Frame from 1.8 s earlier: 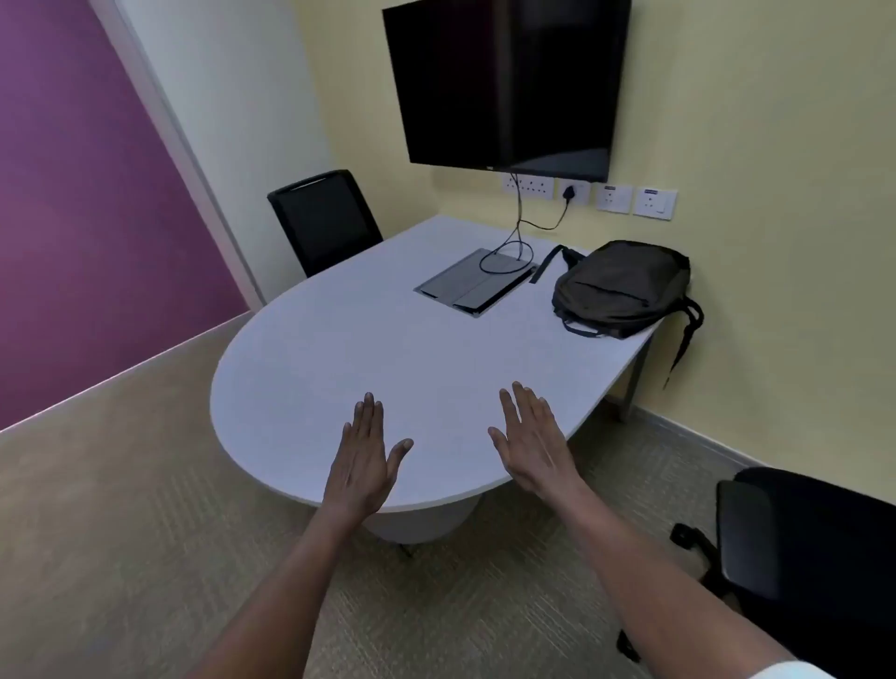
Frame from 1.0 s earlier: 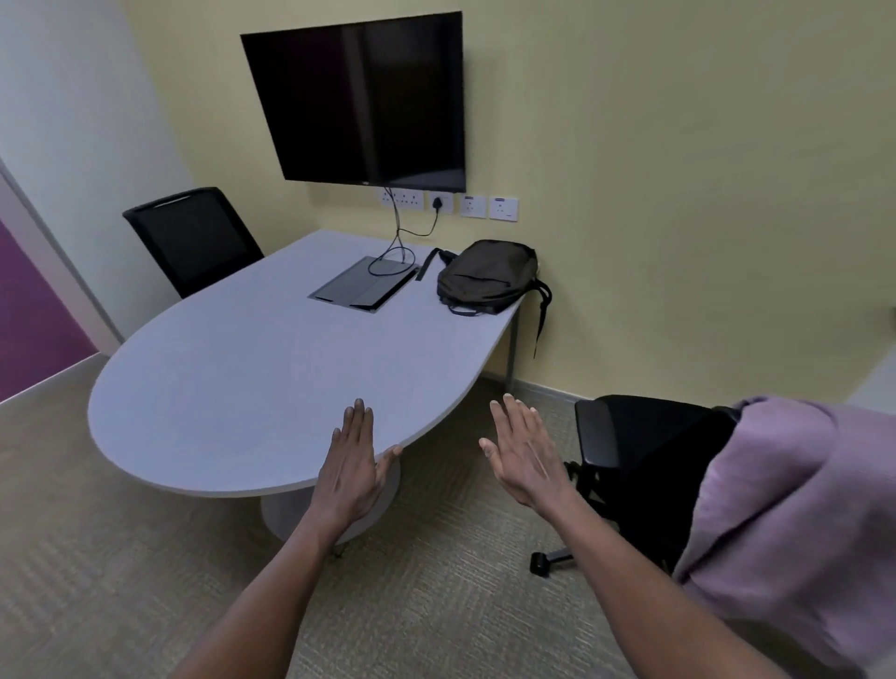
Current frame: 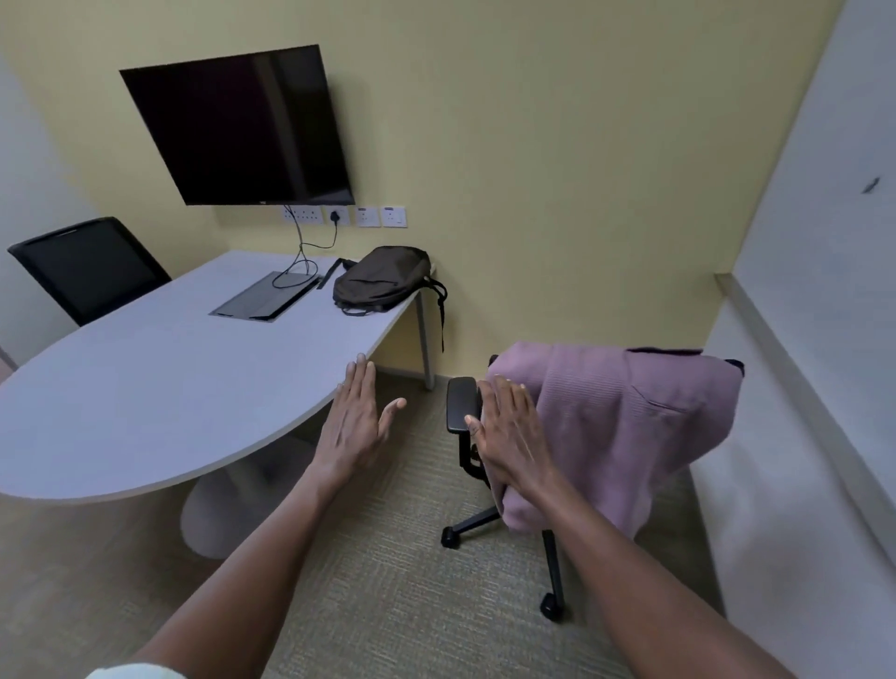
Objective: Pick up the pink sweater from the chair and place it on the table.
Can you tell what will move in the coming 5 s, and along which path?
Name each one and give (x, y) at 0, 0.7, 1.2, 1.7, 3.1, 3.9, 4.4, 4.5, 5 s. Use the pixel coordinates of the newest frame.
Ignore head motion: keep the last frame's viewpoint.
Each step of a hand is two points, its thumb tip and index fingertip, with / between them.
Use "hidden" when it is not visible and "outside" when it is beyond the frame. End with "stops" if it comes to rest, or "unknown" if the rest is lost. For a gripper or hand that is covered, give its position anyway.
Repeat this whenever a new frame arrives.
pink sweater: (609, 427) (609, 427) (582, 441) (584, 445) (595, 448) (603, 415) (461, 402) (442, 402) (373, 379)
green towel: hidden hidden hidden hidden (551, 386) (451, 411) (381, 428) (359, 426) (281, 409)
left hand: (400, 400)/(369, 361) (501, 375)/(472, 346) (561, 370)/(518, 361) (563, 359)/(513, 356) (653, 368)/(599, 354) (575, 328)/(570, 331) (436, 303)/(428, 297) (407, 306)/(402, 297) (319, 297)/(316, 289)
right hand: (472, 413)/(488, 385) (595, 399)/(624, 377) (651, 401)/(739, 384) (674, 388)/(719, 372) (627, 376)/(630, 372) (633, 317)/(628, 326) (473, 314)/(480, 315) (448, 314)/(457, 313) (361, 295)/(376, 273)

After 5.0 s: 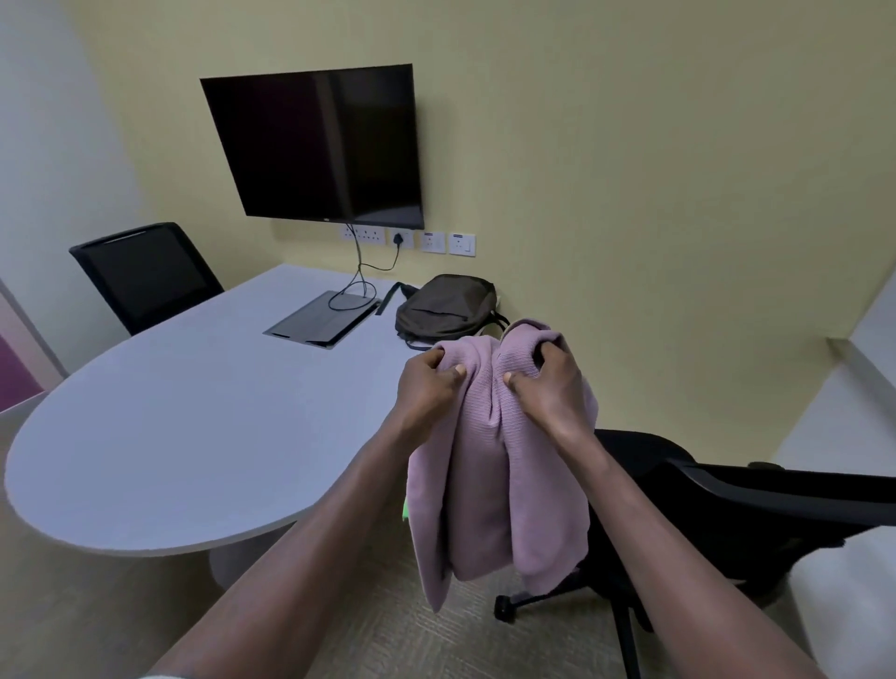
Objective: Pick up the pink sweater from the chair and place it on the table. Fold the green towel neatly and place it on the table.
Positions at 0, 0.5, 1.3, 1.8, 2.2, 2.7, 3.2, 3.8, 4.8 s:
pink sweater: (496, 462) (436, 410) (346, 375) (248, 340) (185, 319) (211, 368) (190, 402) stops
green towel: (406, 510) (334, 434) (257, 354) (151, 327) (81, 287) (172, 368) (153, 373) (167, 348) (203, 304)
left hand: (457, 367)/(446, 351) (401, 316)/(391, 304) (289, 274)/(282, 266) (195, 254)/(187, 245) (134, 239)/(137, 235) (174, 355)/(176, 356) (194, 371)/(195, 362) (179, 311)/(185, 308) (161, 310)/(168, 311)
right hand: (514, 371)/(529, 342) (439, 317)/(450, 302) (322, 264)/(324, 254) (239, 257)/(241, 243) (193, 255)/(196, 240) (235, 349)/(238, 346) (226, 351)/(228, 353) (176, 320)/(182, 312) (216, 220)/(215, 231)

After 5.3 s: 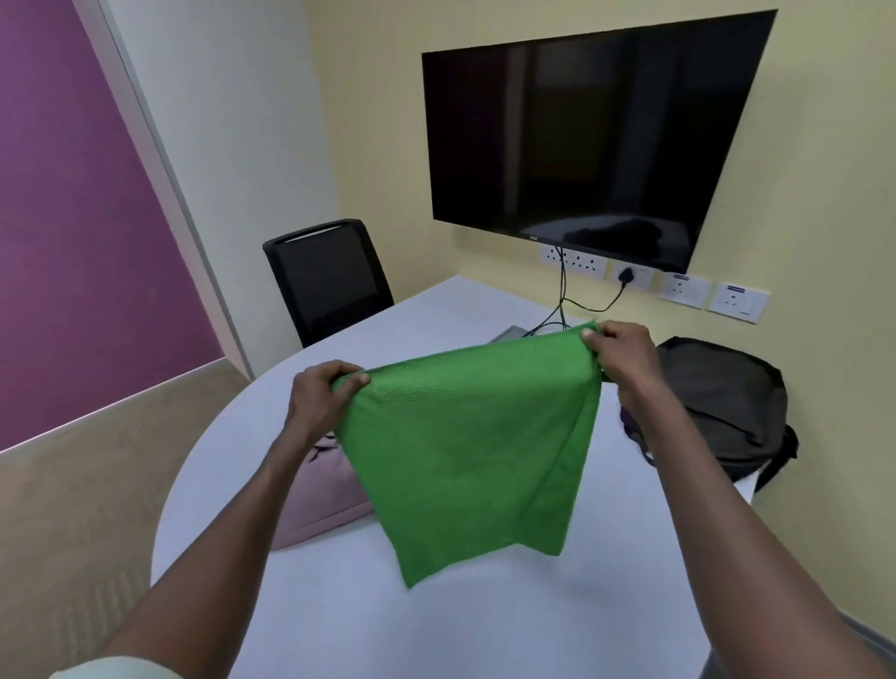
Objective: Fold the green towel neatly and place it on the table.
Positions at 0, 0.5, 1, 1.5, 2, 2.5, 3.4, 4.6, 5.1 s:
green towel: (469, 441) (511, 421) (537, 389) (553, 512) (567, 574) (569, 568) (545, 547) stops
left hand: (364, 377)/(363, 376) (392, 342)/(399, 341) (424, 385)/(427, 379) (442, 556)/(453, 553) (447, 666)/(458, 658) (446, 591)/(454, 590) (435, 508)/(439, 508) (533, 545)/(506, 521) (548, 565)/(508, 522)
right hand: (586, 331)/(594, 350) (624, 350)/(617, 350) (649, 360)/(644, 362) (668, 511)/(665, 519) (708, 602)/(715, 609) (706, 564)/(712, 580) (623, 491)/(636, 497) (540, 550)/(547, 517) (599, 545)/(608, 511)

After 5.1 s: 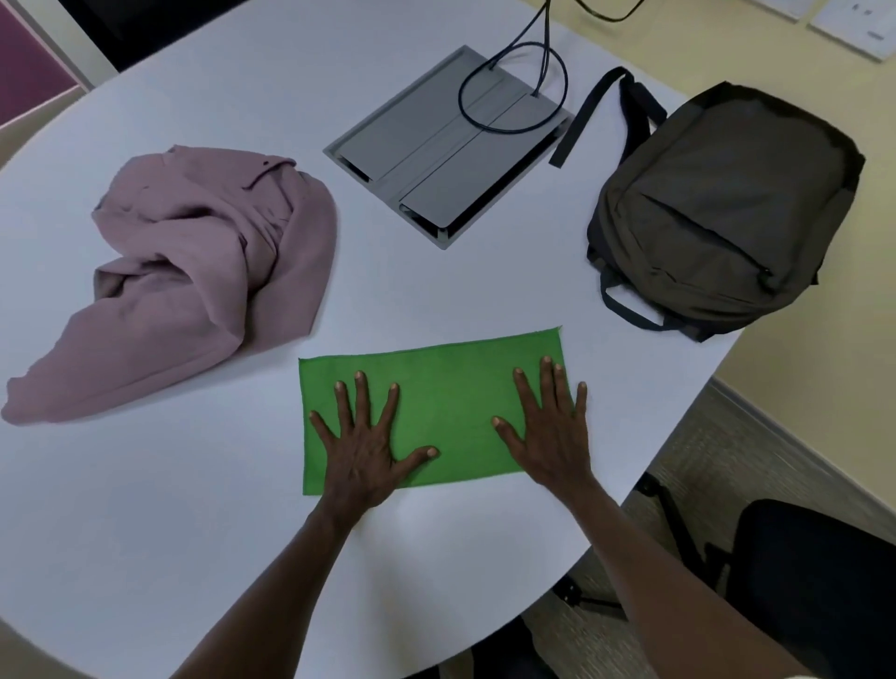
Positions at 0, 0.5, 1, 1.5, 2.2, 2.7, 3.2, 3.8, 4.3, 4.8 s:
green towel: (441, 412) (441, 412) (441, 412) (442, 410) (449, 415) (424, 414) (419, 417) (417, 417) (416, 417) (410, 421)
left hand: (429, 446)/(390, 387) (416, 414)/(374, 372) (435, 424)/(393, 381) (471, 480)/(450, 433) (495, 468)/(487, 439) (349, 404)/(370, 410) (355, 374)/(358, 370) (354, 371)/(356, 370) (349, 369)/(351, 369) (346, 370)/(349, 371)
right hand: (502, 419)/(527, 373) (483, 383)/(500, 342) (548, 404)/(583, 382) (557, 418)/(568, 429) (554, 381)/(556, 375) (374, 424)/(376, 421) (374, 477)/(367, 449) (361, 508)/(355, 484) (360, 493)/(353, 487) (359, 506)/(344, 503)

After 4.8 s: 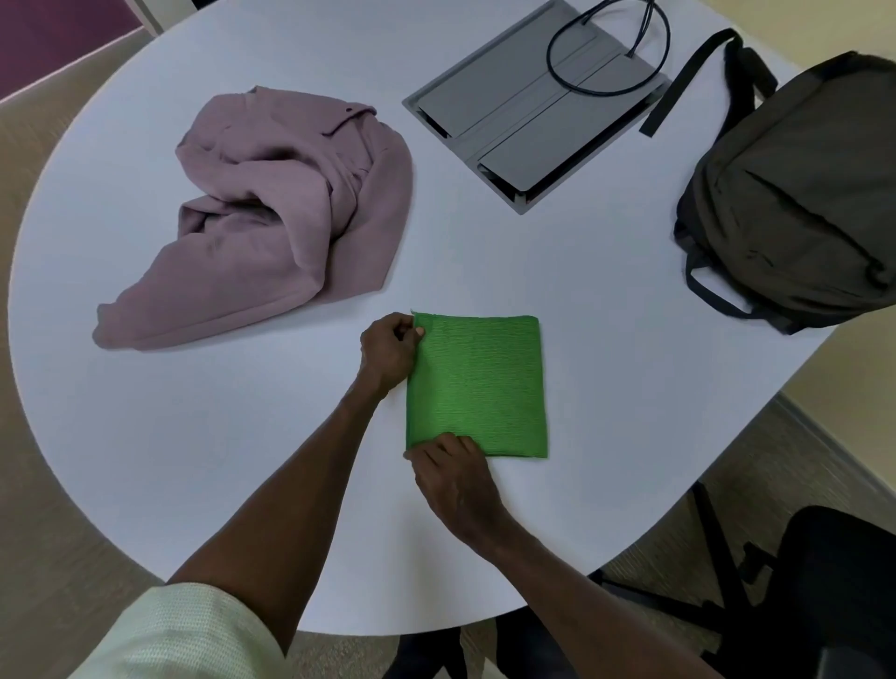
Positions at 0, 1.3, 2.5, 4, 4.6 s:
green towel: (477, 385) (474, 384) (480, 352) (394, 47) (393, 47)
left hand: (417, 327)/(419, 329) (458, 388)/(435, 351) (436, 373)/(439, 354) (383, 88)/(365, 61) (379, 108)/(386, 82)
right hand: (424, 461)/(410, 457) (481, 399)/(508, 343) (552, 360)/(533, 347) (456, 51)/(451, 25) (446, 84)/(446, 56)

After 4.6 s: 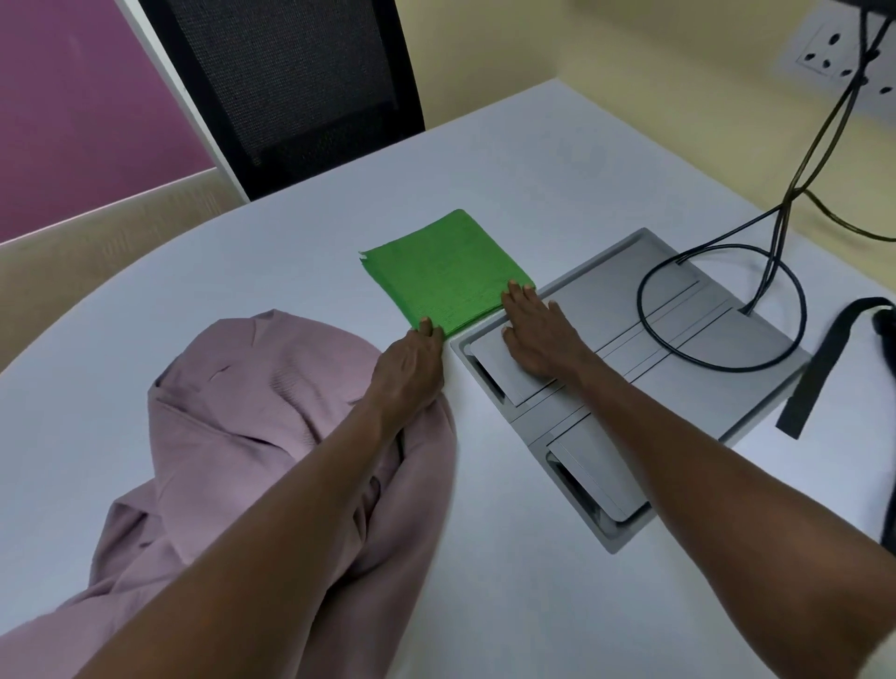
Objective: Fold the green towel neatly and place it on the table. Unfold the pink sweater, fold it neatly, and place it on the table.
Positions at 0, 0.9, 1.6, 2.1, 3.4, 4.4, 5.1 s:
pink sweater: (266, 483) (263, 527) outside outside outside hidden hidden
left hand: (419, 355)/(433, 320) (333, 514)/(191, 510) outside outside outside unknown
right hand: (508, 326)/(510, 290) (392, 555)/(414, 489) outside outside unknown

